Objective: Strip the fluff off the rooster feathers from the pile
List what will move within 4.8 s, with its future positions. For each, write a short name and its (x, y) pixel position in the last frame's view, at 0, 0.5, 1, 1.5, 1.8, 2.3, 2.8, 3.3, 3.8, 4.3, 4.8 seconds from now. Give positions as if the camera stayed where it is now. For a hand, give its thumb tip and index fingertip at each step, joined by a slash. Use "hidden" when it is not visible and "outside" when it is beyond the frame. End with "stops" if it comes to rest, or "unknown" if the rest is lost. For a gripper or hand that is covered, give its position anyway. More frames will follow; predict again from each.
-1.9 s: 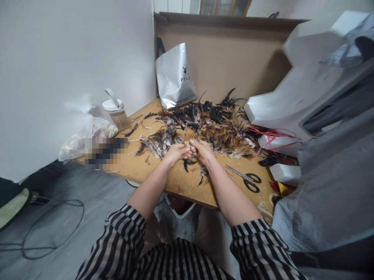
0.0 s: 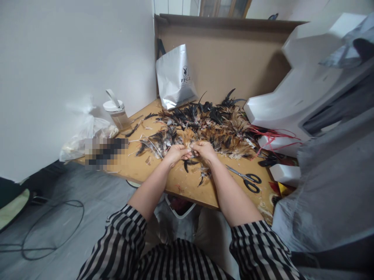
bunch of brown rooster feathers: (188, 141) (186, 140) (185, 139) (177, 137) (180, 137) (186, 139) (187, 139) (188, 140) (189, 139) (190, 141) (194, 140)
left hand: (192, 150)/(191, 152) (189, 147)/(188, 148) (189, 147)/(188, 149) (182, 142)/(182, 143) (186, 144)/(185, 145) (189, 146)/(189, 147) (190, 147)/(189, 149) (191, 148)/(190, 149) (192, 151)/(192, 153) (192, 152)/(191, 156) (192, 149)/(194, 149)

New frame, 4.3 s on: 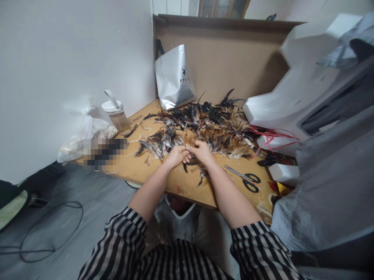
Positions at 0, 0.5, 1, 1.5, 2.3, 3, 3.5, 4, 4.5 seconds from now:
bunch of brown rooster feathers: (189, 141) (193, 140) (191, 140) (181, 133) (174, 133) (178, 135) (184, 138) stops
left hand: (191, 152)/(191, 156) (191, 149)/(193, 149) (191, 152)/(191, 154) (185, 142)/(186, 144) (177, 139)/(179, 139) (182, 142)/(183, 143) (186, 145)/(187, 146) stops
right hand: (186, 148)/(192, 150) (190, 145)/(197, 149) (187, 146)/(194, 150) (189, 141)/(184, 147) (194, 145)/(193, 146) (196, 151)/(196, 153) (191, 144)/(191, 144) stops

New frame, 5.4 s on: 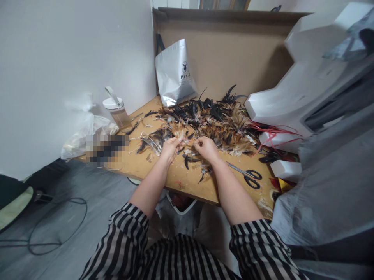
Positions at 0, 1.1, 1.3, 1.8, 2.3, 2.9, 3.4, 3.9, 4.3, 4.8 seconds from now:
bunch of brown rooster feathers: (179, 131) (184, 133) (181, 130) (186, 133) (187, 133) (188, 134) (178, 132) (178, 131) (185, 132) (188, 135)
left hand: (183, 138)/(183, 140) (186, 142)/(187, 142) (185, 139)/(186, 140) (188, 142)/(190, 142) (189, 143)/(190, 144) (190, 144)/(190, 147) (184, 138)/(184, 141) (184, 139)/(184, 142) (187, 140)/(187, 143) (190, 145)/(189, 147)
right hand: (195, 145)/(195, 146) (197, 139)/(196, 137) (194, 137)/(194, 140) (193, 139)/(192, 141) (192, 139)/(191, 140) (191, 141)/(190, 142) (192, 152)/(193, 153) (191, 148)/(191, 149) (191, 146)/(191, 147) (193, 144)/(192, 145)

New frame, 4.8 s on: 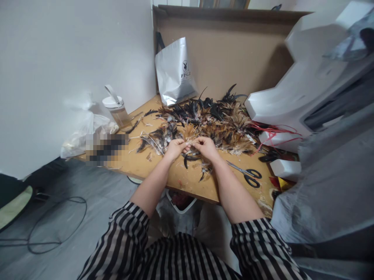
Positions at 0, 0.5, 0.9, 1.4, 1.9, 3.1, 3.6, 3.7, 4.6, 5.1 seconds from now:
bunch of brown rooster feathers: (189, 134) (189, 135) (190, 136) (179, 131) (179, 131) (177, 130) (180, 130) (180, 130) (187, 133) (186, 133)
left hand: (190, 144)/(189, 146) (191, 144)/(189, 147) (192, 145)/(190, 148) (184, 137)/(184, 140) (184, 137)/(184, 140) (180, 137)/(181, 134) (184, 138)/(185, 137) (184, 138)/(186, 138) (191, 143)/(190, 145) (188, 141)/(188, 144)

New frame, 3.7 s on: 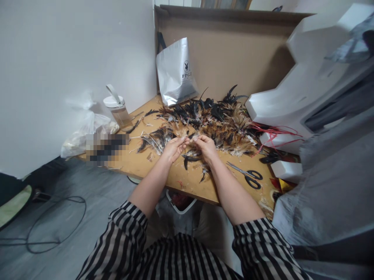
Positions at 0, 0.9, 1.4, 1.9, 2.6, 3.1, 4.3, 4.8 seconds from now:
bunch of brown rooster feathers: (181, 131) (188, 133) (186, 133) (182, 131) (189, 133) (190, 135) (180, 130) (190, 134)
left hand: (185, 139)/(187, 138) (191, 144)/(191, 146) (189, 141)/(188, 145) (186, 138)/(186, 141) (190, 142)/(189, 145) (192, 144)/(191, 147) (184, 137)/(184, 140) (190, 143)/(190, 146)
right hand: (194, 138)/(196, 142) (193, 140)/(195, 143) (192, 142)/(192, 143) (193, 152)/(191, 153) (193, 147)/(191, 147) (195, 143)/(194, 144) (191, 146)/(191, 147) (194, 144)/(192, 146)

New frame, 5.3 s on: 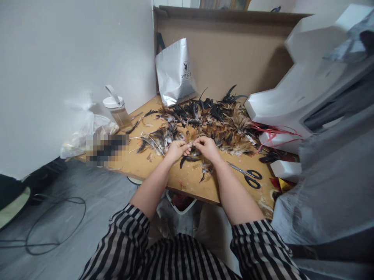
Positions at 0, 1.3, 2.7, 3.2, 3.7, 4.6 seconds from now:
bunch of brown rooster feathers: (191, 136) (186, 133) (191, 136) (179, 131) stops
left hand: (191, 145)/(191, 149) (189, 141)/(189, 143) (192, 145)/(190, 149) (183, 137)/(183, 140) stops

